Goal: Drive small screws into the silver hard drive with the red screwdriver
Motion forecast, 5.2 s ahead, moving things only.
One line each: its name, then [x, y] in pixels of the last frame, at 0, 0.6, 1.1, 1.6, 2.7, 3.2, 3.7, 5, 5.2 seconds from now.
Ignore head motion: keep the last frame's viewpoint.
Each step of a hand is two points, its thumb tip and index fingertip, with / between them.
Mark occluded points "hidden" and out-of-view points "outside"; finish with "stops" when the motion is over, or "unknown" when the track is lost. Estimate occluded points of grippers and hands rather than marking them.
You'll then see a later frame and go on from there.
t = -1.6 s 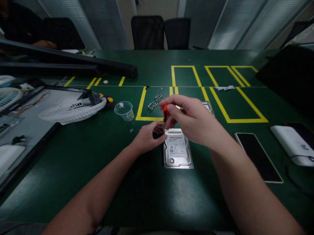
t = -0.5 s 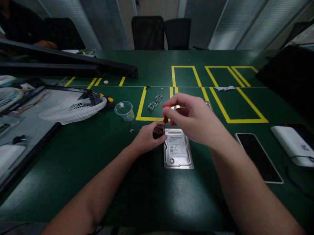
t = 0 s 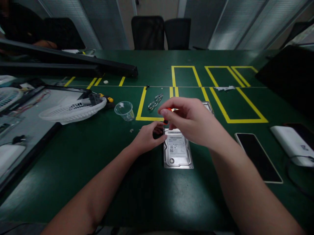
right hand: [161, 111]/[159, 117] [163, 113]/[164, 111] [167, 108]/[160, 112] [162, 117]/[161, 116] [161, 115]/[160, 120] [163, 115]/[165, 115] [162, 113]/[160, 120] [166, 109]/[158, 111] [163, 112]/[159, 114]

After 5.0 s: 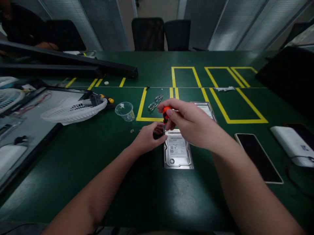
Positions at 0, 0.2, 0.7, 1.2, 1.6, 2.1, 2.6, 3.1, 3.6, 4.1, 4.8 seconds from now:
right hand: [166, 110]/[158, 112] [163, 113]/[159, 115] [160, 120]/[160, 118] [166, 110]/[159, 114] [163, 119]/[167, 117] [162, 113]/[158, 116] [164, 117]/[169, 115] [162, 110]/[160, 116] [163, 117]/[166, 116] [161, 110]/[161, 117] [161, 117]/[160, 123]

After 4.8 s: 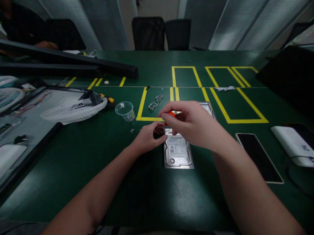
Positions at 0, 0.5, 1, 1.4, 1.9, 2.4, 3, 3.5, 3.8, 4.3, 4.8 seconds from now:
right hand: [162, 116]/[161, 122] [163, 111]/[160, 114] [160, 119]/[161, 125] [163, 109]/[161, 117] [162, 115]/[158, 120] [164, 110]/[160, 115] [157, 117]/[157, 125] [160, 117]/[164, 118] [160, 119]/[160, 124] [163, 113]/[162, 114] [159, 117]/[158, 124]

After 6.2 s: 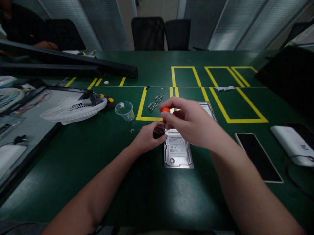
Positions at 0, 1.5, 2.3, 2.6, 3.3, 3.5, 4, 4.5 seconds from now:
right hand: [162, 112]/[160, 113] [160, 118]/[158, 122] [161, 120]/[164, 119] [157, 117]/[159, 125] [162, 117]/[162, 119] [156, 118]/[157, 125] [161, 116]/[166, 116] [160, 112]/[160, 118]

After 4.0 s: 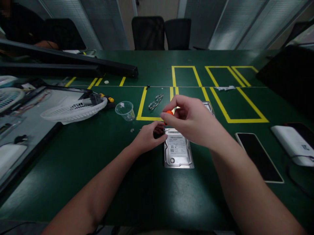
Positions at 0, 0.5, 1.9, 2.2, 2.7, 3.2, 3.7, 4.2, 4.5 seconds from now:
right hand: [161, 115]/[166, 116] [160, 112]/[160, 118] [162, 119]/[166, 118] [160, 122]/[156, 126] [163, 111]/[161, 112] [158, 120]/[158, 125] [161, 112]/[162, 114] [156, 121]/[157, 126] [160, 111]/[159, 116]

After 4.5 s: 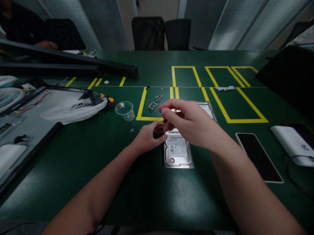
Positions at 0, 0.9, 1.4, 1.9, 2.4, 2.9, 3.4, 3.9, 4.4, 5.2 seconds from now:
right hand: [160, 111]/[159, 116] [161, 110]/[159, 118] [161, 122]/[164, 121] [154, 120]/[161, 122] [157, 116]/[161, 123] [160, 116]/[167, 118] [158, 113]/[160, 121] [162, 114]/[168, 114] [159, 116]/[163, 122] [164, 117]/[165, 115]

